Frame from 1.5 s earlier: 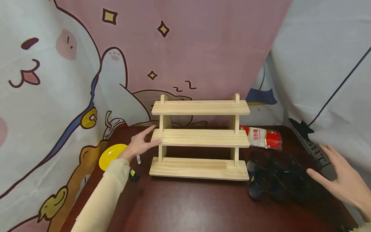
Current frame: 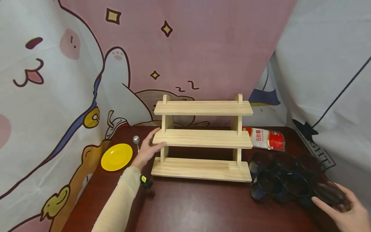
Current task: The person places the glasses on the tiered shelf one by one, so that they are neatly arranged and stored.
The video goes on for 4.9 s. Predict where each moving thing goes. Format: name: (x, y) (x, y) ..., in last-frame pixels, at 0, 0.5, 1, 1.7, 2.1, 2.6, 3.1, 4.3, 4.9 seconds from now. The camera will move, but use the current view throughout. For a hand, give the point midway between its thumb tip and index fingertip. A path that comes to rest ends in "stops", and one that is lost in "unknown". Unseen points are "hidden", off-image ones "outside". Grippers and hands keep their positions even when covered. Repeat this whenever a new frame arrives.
dark tinted glass: (322, 195) (339, 194) (343, 176) (271, 146) (232, 128) (206, 109) (195, 97) (191, 94) (190, 94)
right hand: (331, 187) (350, 185) (351, 166) (272, 139) (236, 120) (207, 100) (195, 88) (200, 84) (227, 104)

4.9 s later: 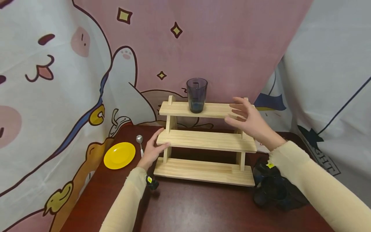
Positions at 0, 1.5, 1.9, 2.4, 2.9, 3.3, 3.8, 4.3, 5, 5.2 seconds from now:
dark tinted glass: (294, 197) (294, 197) (295, 193) (299, 196) (315, 201) (323, 178) (269, 128) (235, 99) (226, 97) (225, 95)
right hand: (234, 107) (313, 183) (303, 187) (302, 190) (320, 192) (325, 167) (273, 120) (239, 87) (228, 85) (227, 84)

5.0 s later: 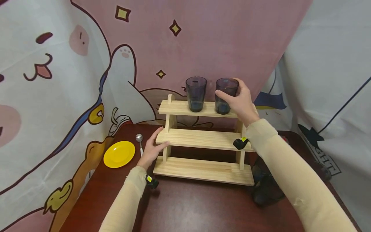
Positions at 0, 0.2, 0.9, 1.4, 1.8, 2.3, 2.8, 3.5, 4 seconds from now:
dark tinted glass: (267, 193) (267, 193) (267, 193) (267, 193) (267, 193) (267, 193) (270, 190) (269, 197) (258, 187)
right hand: (227, 84) (227, 83) (244, 91) (271, 115) (282, 147) (279, 178) (277, 186) (269, 192) (259, 180)

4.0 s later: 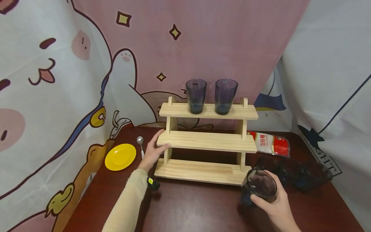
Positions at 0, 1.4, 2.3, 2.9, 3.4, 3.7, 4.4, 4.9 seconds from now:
dark tinted glass: (259, 188) (203, 132) (196, 128) stops
right hand: (260, 182) (204, 125) (197, 121) (212, 128) (242, 137) (270, 142) (327, 157) (326, 164)

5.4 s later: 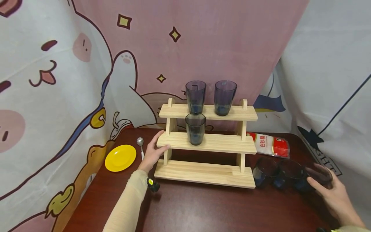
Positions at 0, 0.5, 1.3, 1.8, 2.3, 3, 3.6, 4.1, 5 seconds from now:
dark tinted glass: (313, 178) (316, 181) (336, 170) (308, 151) (262, 138) (234, 134) (226, 131) stops
right hand: (315, 169) (322, 172) (345, 162) (315, 143) (266, 130) (235, 126) (227, 123) (227, 121) (260, 137)

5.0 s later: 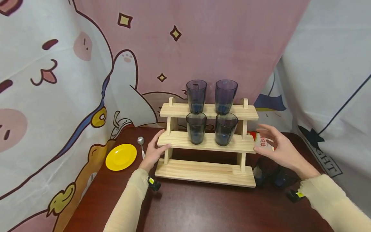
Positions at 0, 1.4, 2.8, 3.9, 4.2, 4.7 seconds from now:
dark tinted glass: (286, 177) (289, 173) (295, 185) (239, 169) (223, 166) (207, 162)
right hand: (260, 136) (292, 165) (298, 178) (242, 164) (225, 161) (208, 157)

